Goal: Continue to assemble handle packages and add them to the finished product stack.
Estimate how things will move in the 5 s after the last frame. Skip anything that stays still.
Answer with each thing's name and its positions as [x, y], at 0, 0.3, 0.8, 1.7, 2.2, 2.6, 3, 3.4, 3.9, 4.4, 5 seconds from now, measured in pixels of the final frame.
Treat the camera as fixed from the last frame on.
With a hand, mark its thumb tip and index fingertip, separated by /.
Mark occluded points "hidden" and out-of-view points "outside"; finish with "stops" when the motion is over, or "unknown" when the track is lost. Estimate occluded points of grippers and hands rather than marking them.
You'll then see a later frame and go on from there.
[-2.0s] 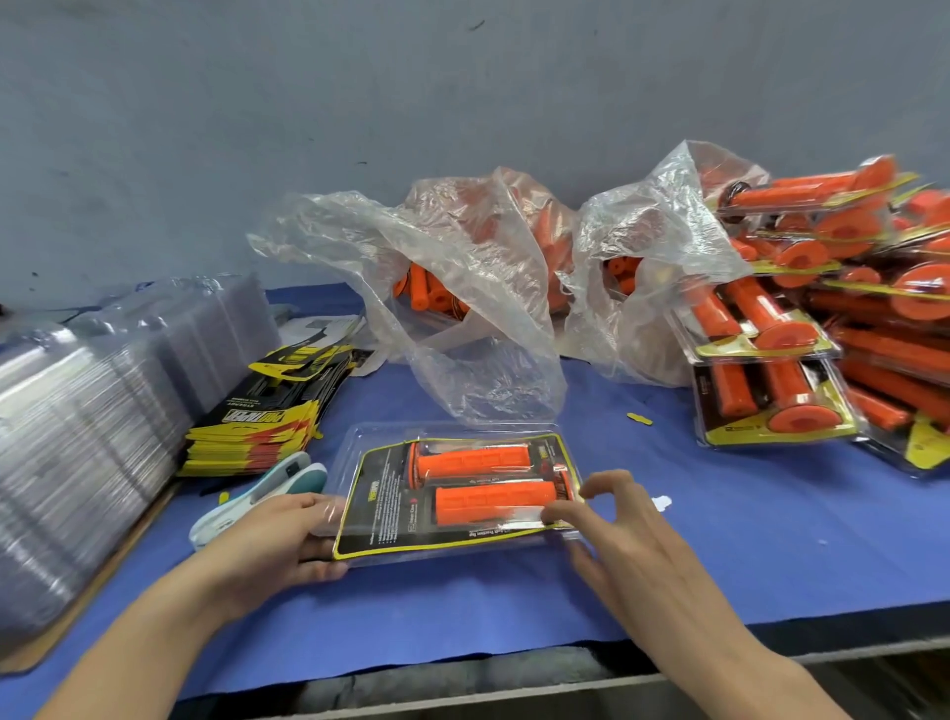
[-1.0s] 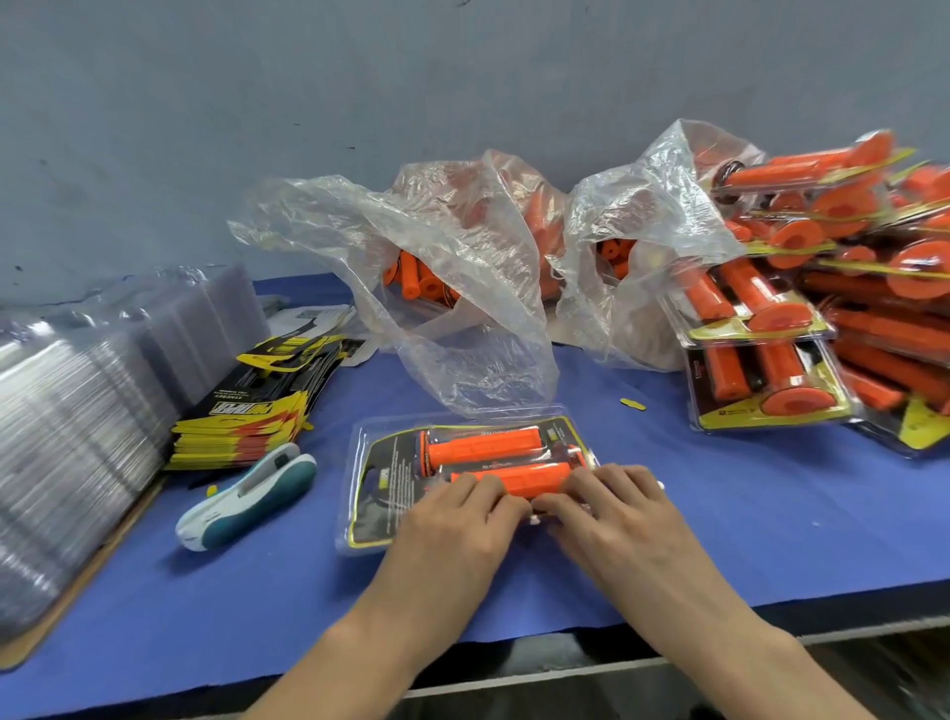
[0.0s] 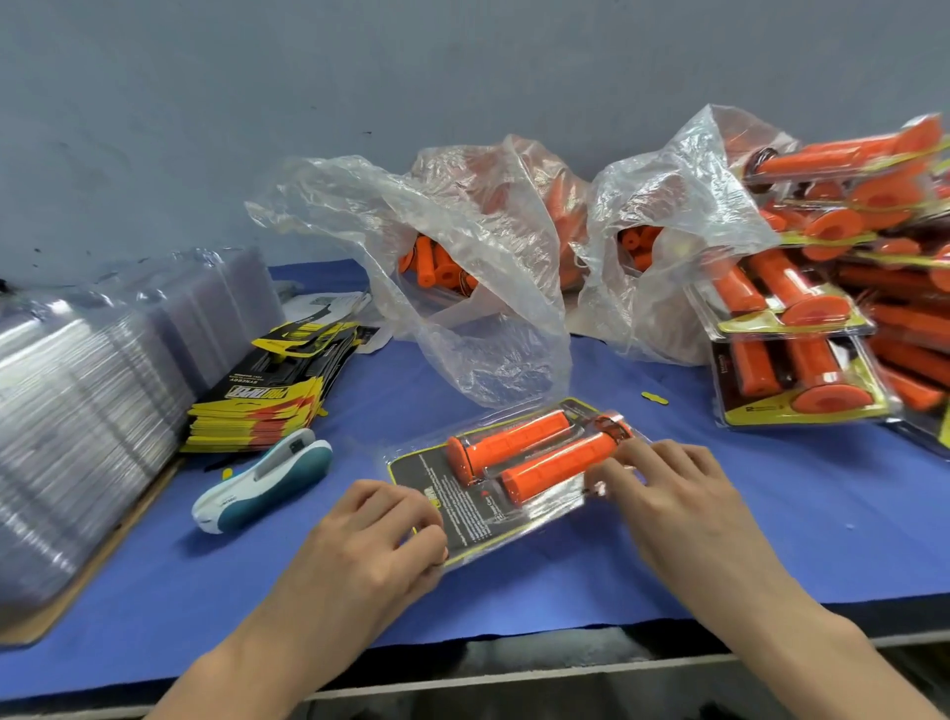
blister package with two orange grips: [508, 478] [522, 475] [509, 492] [487, 482] [486, 483] [483, 478] [501, 473] [506, 467] [542, 462] [528, 471] [528, 480]
left hand: [442, 533]/[423, 553] [456, 546]/[442, 557] [472, 570]/[453, 584] [481, 560]/[463, 572] [504, 547]/[490, 562] [512, 544]/[502, 553] [451, 508]/[440, 518] [487, 520]/[483, 527] [436, 517]/[433, 522] [393, 450]/[404, 459] [410, 460]/[418, 484]
right hand: [637, 505]/[603, 491] [588, 521]/[574, 520] [538, 540]/[545, 553] [577, 540]/[575, 541] [570, 555]/[561, 565] [525, 568]/[547, 571] [585, 538]/[594, 546] [554, 519]/[542, 523] [593, 502]/[598, 516] [565, 537]/[535, 524] [535, 548]/[536, 542]

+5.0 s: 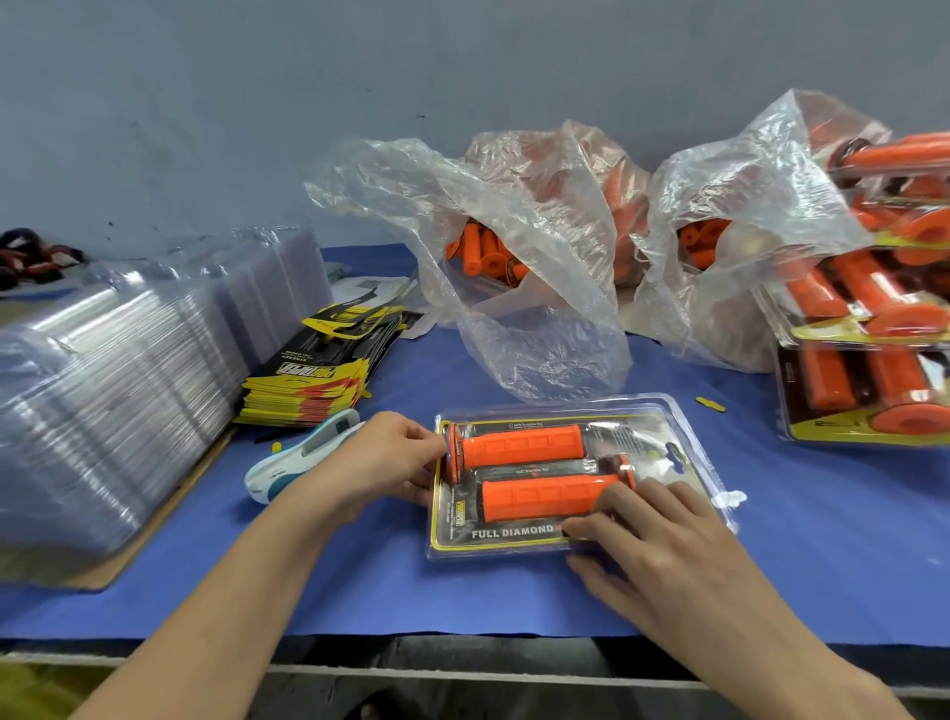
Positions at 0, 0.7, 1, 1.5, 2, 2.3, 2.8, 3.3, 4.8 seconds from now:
blister package with two orange grips: [573, 478] [579, 474] [575, 480] [585, 482] [589, 478] [597, 477] [596, 481] [597, 476] [611, 479]
left hand: [451, 447]/[459, 471] [460, 434]/[457, 456] [449, 411]/[445, 439] [463, 426]/[457, 454] [463, 461]/[459, 480] [466, 433]/[465, 468] [465, 424]/[463, 451] [474, 429]/[464, 462] [483, 452]/[478, 462]
right hand: [579, 548]/[579, 542] [498, 407]/[508, 422] [483, 412]/[493, 422] [486, 413]/[490, 423] [496, 405]/[498, 417] [500, 407]/[505, 422] [489, 412]/[494, 426] [493, 403]/[499, 416] [492, 413]/[493, 428]

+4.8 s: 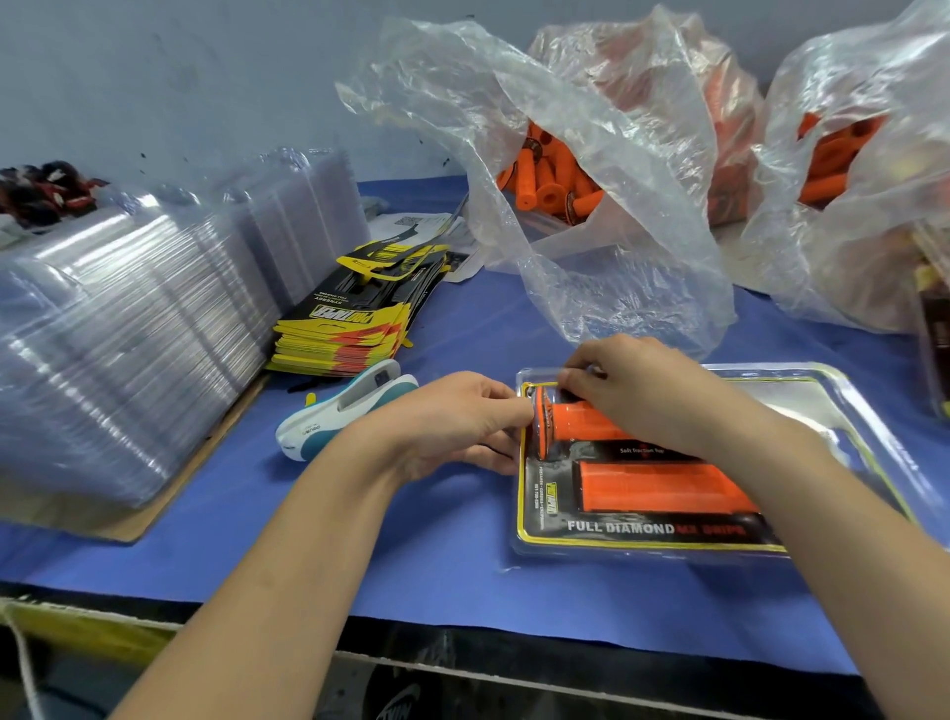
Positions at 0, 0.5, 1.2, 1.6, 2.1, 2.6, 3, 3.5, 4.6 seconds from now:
blister package with two orange grips: [710, 460] [698, 455] [717, 445] [721, 446] [708, 437] [645, 428] [660, 419] [645, 420] [639, 410]
left hand: [547, 417]/[541, 429] [529, 411]/[520, 442] [537, 465]/[514, 497] [533, 470]/[523, 482] [558, 429]/[541, 461] [511, 408]/[497, 438] [560, 451]/[553, 449] [535, 454]/[517, 452] [405, 425]/[353, 375]
right hand: [559, 372]/[558, 389] [560, 366]/[558, 385] [589, 347]/[583, 364] [592, 342]/[588, 357] [597, 329]/[595, 327] [593, 475]/[584, 471] [591, 452]/[591, 454] [597, 448]/[612, 467] [601, 436]/[616, 458]

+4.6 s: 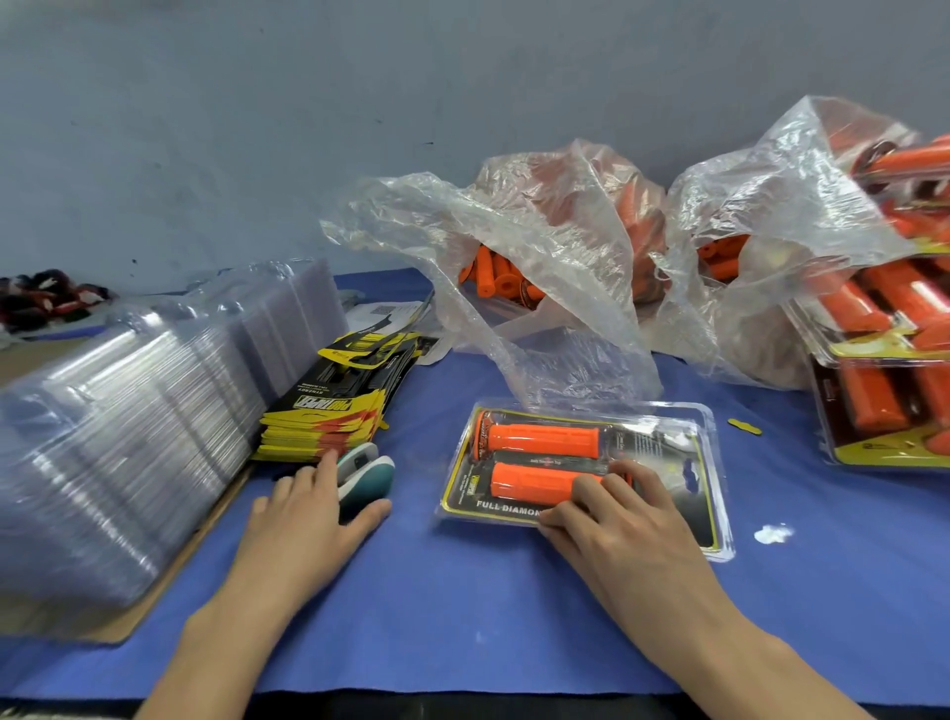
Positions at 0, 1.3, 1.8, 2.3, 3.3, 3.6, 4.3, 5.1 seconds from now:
blister package with two orange grips: [582, 475] [586, 471] [588, 478] [587, 480] [576, 478] [567, 475] [536, 498] [567, 473]
white and teal stapler: [338, 487] [491, 561] [497, 568] [499, 585] [311, 507] [304, 519] stops
left hand: [382, 504]/[334, 460] [521, 488]/[537, 550] [533, 495]/[542, 558] [533, 500]/[544, 566] [357, 509]/[300, 495] [418, 465]/[414, 449] [421, 488]/[424, 499] [502, 531]/[502, 547]
right hand: [552, 501]/[568, 519] [575, 512]/[552, 508] [551, 506]/[571, 531] [540, 521]/[517, 474] [545, 546]/[525, 538] [522, 527]/[517, 527] [569, 564]/[532, 573] [573, 566]/[534, 560]

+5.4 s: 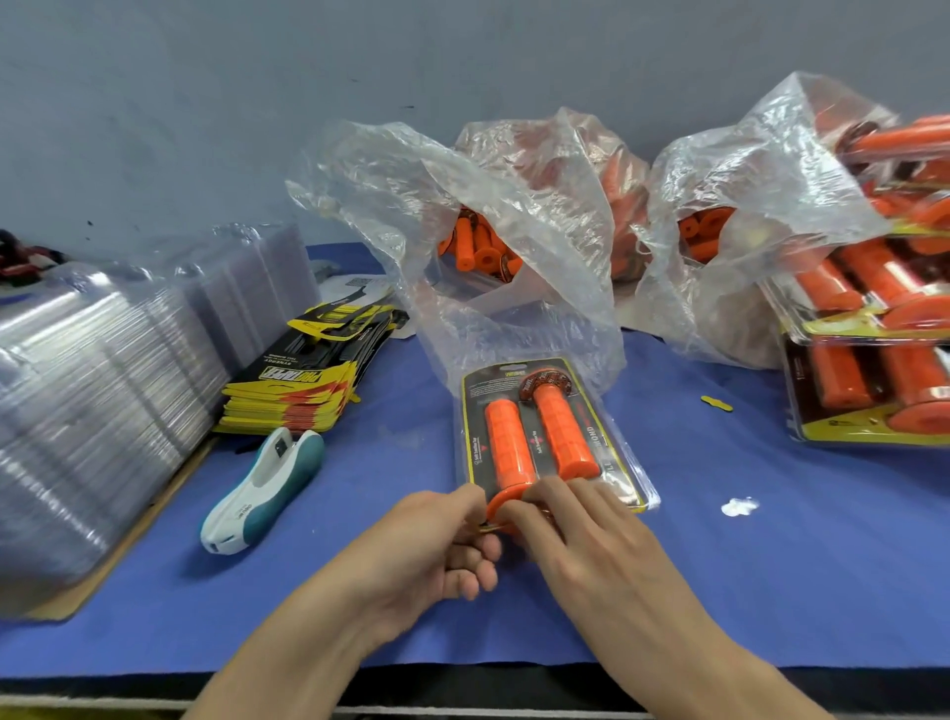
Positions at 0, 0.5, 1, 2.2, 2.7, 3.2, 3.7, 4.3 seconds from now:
blister package with two orange grips: [546, 442] [518, 457] [516, 460] [535, 448] [561, 440] [559, 438] [559, 445] [563, 448]
left hand: [487, 515]/[501, 538] [494, 491]/[500, 517] [521, 494]/[532, 513] [496, 474]/[507, 475] [479, 486]/[460, 490] [464, 481]/[450, 483] [464, 511]/[459, 510] [391, 450]/[373, 419]
right hand: [547, 528]/[517, 528] [574, 538]/[555, 543] [545, 531]/[557, 509] [615, 512]/[612, 512] [677, 486]/[660, 486] [554, 475]/[554, 486] [550, 519]/[540, 519] [510, 514]/[509, 516]

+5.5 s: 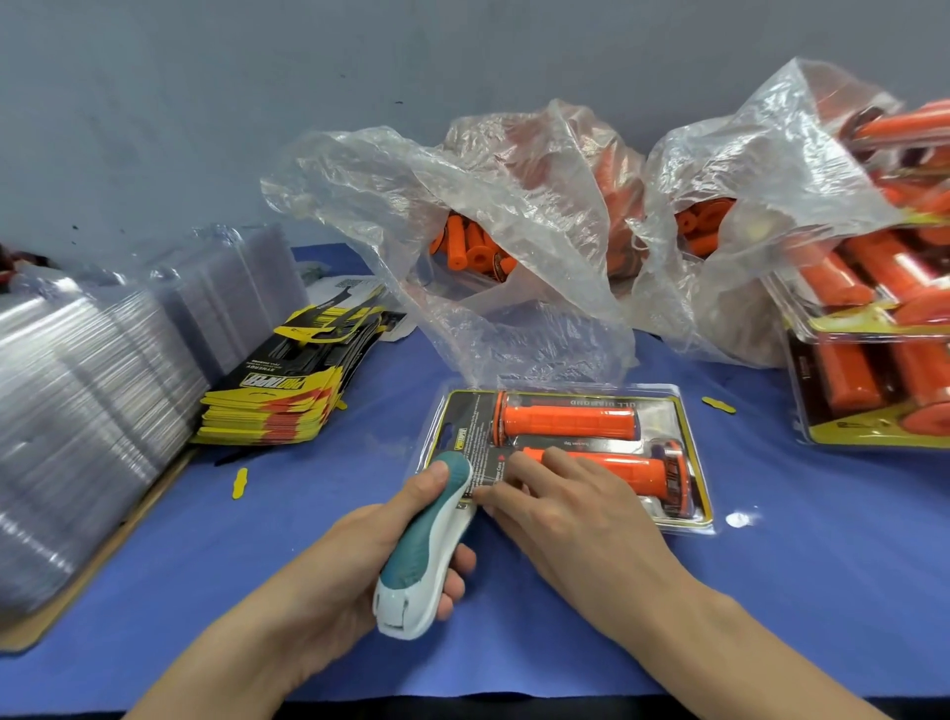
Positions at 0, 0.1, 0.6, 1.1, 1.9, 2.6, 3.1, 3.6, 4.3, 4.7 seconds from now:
blister package with two orange grips: [564, 453] [564, 453] [563, 455] [562, 455] [557, 453] [569, 449] [504, 388] [583, 424] [719, 375] outside
white and teal stapler: [425, 545] [426, 539] [429, 534] [429, 538] [425, 537] [263, 477] [259, 481] [259, 481] [259, 481] hidden
left hand: [452, 467]/[478, 536] [456, 463]/[480, 524] [457, 460]/[483, 516] [461, 465]/[485, 526] [456, 461]/[483, 521] [305, 478]/[253, 439] [383, 350]/[435, 367] [500, 409]/[490, 479] [613, 417]/[637, 401] outside
right hand: [502, 513]/[489, 509] [504, 515]/[488, 509] [503, 512]/[490, 509] [486, 498]/[464, 446] [478, 504]/[456, 461] [485, 433]/[490, 457] [560, 225]/[558, 289] [657, 314]/[641, 346] [845, 257]/[788, 274] outside

